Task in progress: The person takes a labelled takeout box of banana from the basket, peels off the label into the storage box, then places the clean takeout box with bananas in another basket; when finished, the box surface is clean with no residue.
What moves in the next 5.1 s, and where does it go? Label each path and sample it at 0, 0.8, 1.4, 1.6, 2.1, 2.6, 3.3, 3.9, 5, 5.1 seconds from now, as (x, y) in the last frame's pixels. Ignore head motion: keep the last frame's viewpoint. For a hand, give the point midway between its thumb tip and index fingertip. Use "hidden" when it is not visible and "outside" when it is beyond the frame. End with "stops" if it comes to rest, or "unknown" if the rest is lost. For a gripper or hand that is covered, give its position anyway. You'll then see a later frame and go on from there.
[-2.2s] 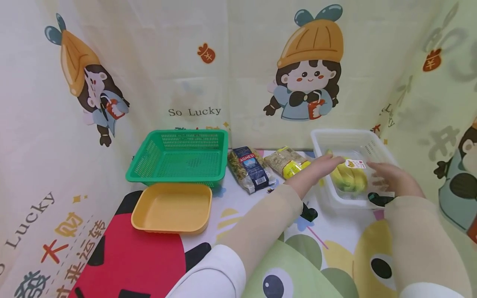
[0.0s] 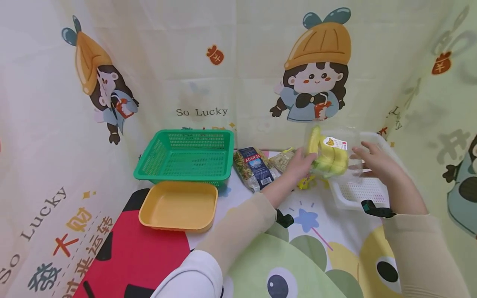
clear plastic box of bananas: (332, 154) (306, 175) (294, 191) (289, 193) (282, 187) (272, 184) (268, 192) (269, 205) (266, 210) (266, 210)
white banana label sticker: (335, 144) (308, 166) (296, 181) (292, 183) (284, 179) (271, 181) (266, 188) (268, 199) (265, 204) (265, 204)
left hand: (313, 150) (282, 165) (267, 177) (263, 177) (240, 167) (236, 171) (234, 176) (236, 186) (235, 191) (235, 191)
right hand: (361, 144) (337, 143) (317, 160) (313, 164) (314, 165) (310, 177) (302, 176) (300, 184) (293, 188) (293, 188)

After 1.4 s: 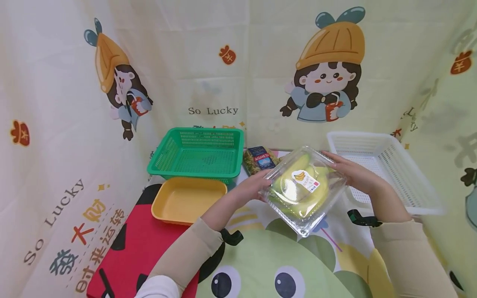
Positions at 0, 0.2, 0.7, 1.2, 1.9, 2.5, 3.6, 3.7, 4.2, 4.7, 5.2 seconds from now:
clear plastic box of bananas: (303, 190) (298, 191) (291, 185) (281, 182) (277, 190) (278, 203) (275, 209) stops
white banana label sticker: (305, 180) (301, 182) (294, 178) (280, 179) (275, 186) (277, 197) (274, 202) stops
left hand: (276, 176) (272, 175) (250, 164) (246, 169) (243, 173) (245, 184) (244, 188) stops
right hand: (327, 160) (323, 163) (324, 165) (319, 176) (311, 175) (309, 183) (302, 187) (302, 188) (304, 187) (298, 188) (275, 207)

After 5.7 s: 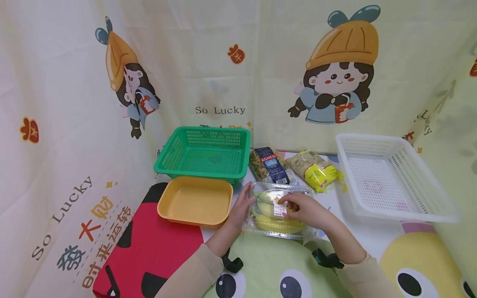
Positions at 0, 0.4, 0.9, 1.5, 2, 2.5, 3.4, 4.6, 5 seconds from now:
right hand: (281, 214) (283, 216) (285, 218) (286, 213) (284, 214) (284, 210) (282, 204) (282, 196) (285, 201)

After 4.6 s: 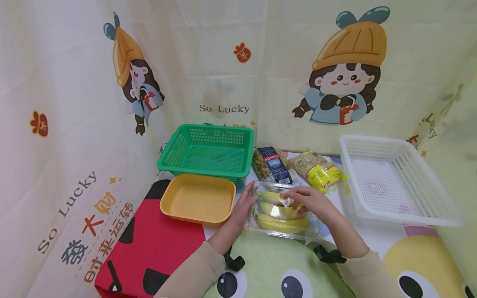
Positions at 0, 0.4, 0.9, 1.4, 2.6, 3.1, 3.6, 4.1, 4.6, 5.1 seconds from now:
white banana label sticker: (285, 199) (287, 200) (288, 200) (287, 197) (266, 179) (238, 176) (214, 184) (194, 190) (187, 195) (190, 194)
left hand: (255, 190) (255, 189) (255, 185) (186, 173) (170, 185) stops
right hand: (286, 197) (288, 201) (288, 201) (288, 198) (266, 178) (239, 176) (212, 184) (192, 192) (184, 196) (188, 195)

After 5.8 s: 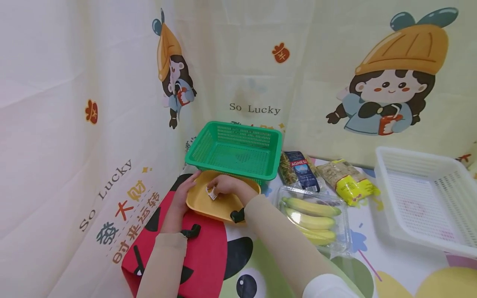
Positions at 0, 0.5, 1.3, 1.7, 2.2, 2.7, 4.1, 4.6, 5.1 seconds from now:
left hand: (197, 177) (197, 178) (197, 178) (197, 178) (196, 178) (197, 178) (193, 176) (247, 186) (278, 192)
right hand: (209, 193) (209, 195) (210, 195) (213, 194) (213, 195) (213, 195) (225, 190) (293, 191) (333, 194)

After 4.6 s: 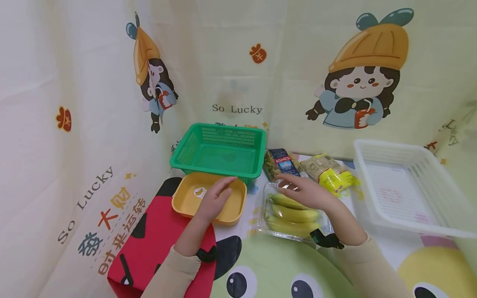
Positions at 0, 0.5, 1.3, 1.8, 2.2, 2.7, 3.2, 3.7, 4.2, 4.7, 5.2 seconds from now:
clear plastic box of bananas: (293, 214) (293, 214) (293, 214) (293, 214) (296, 214) (297, 214) (298, 213) (299, 205) (291, 187) (274, 166) (255, 154)
left hand: (233, 185) (264, 188) stops
right hand: (277, 186) (315, 187) (327, 192) (326, 193) (325, 193) (325, 193) (326, 192) (328, 183) (319, 165) (304, 144) (286, 140)

